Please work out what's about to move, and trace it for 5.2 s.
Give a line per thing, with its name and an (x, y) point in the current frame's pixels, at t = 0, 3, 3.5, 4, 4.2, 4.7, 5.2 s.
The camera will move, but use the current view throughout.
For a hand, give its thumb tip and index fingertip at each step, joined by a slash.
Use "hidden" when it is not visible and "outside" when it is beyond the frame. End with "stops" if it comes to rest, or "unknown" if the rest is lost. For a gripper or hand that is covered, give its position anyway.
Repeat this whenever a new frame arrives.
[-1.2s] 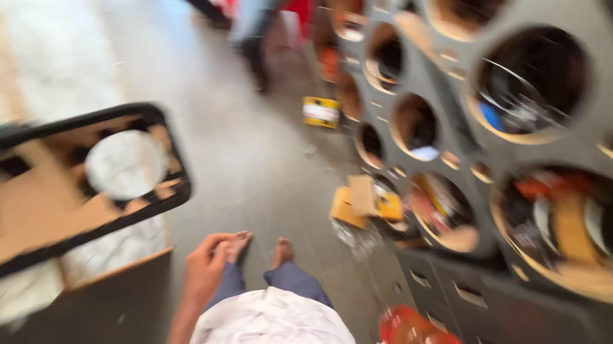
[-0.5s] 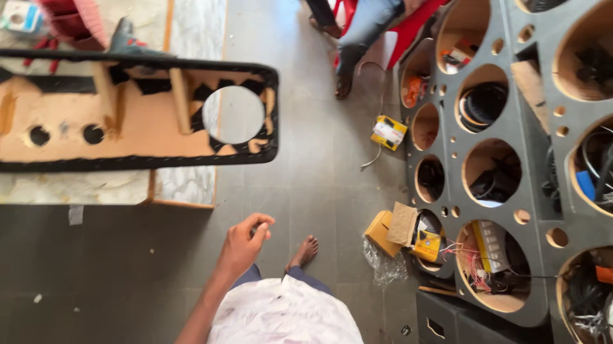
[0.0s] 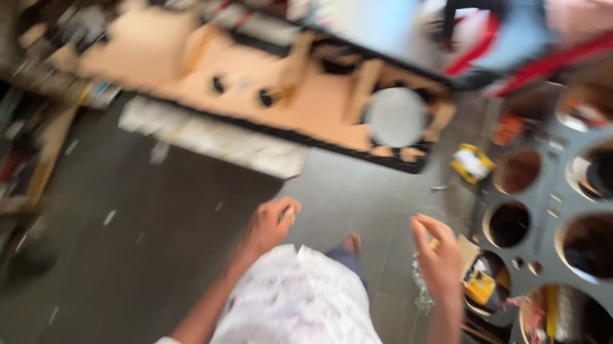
orange-handled screwdriver: hidden outside outside outside outside (271, 27) (202, 84)
right hand: (418, 225)/(418, 219) outside outside outside outside (267, 35)/(267, 28) (196, 86)/(198, 90)

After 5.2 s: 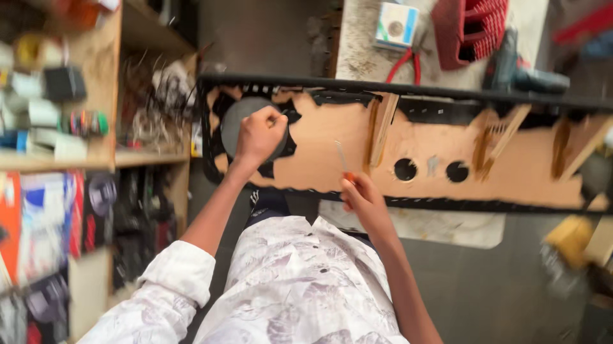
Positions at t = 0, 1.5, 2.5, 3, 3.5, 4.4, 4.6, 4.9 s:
orange-handled screwdriver: (348, 174) (269, 132) (264, 124) stops
left hand: (282, 122)/(280, 125) (267, 105)/(272, 103) (267, 96)/(270, 96) stops
right hand: (346, 183)/(341, 181) (267, 137)/(267, 132) (260, 131)/(268, 125) (259, 128)/(268, 129) (261, 126)/(266, 126) (259, 126)/(268, 125) (262, 126)/(260, 125) (263, 124)/(261, 123)

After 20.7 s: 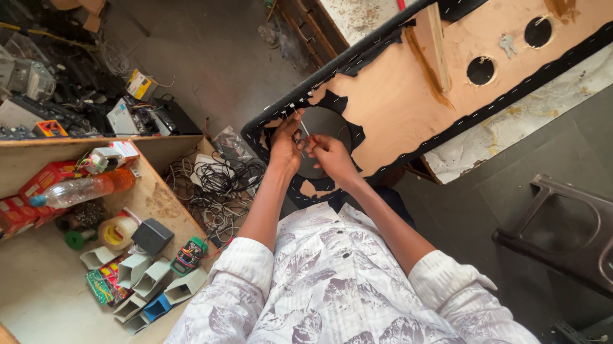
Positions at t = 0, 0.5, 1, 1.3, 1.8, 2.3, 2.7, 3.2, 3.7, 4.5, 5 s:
right hand: (308, 145)/(308, 138) (309, 147)/(309, 136) (312, 141)/(304, 146) (315, 137)/(303, 143) (314, 137)/(305, 141) (312, 137)/(303, 141) (304, 145)/(307, 138) (307, 141)/(307, 136) (308, 143)/(313, 137) (306, 140)/(299, 141) (307, 136)/(297, 143)

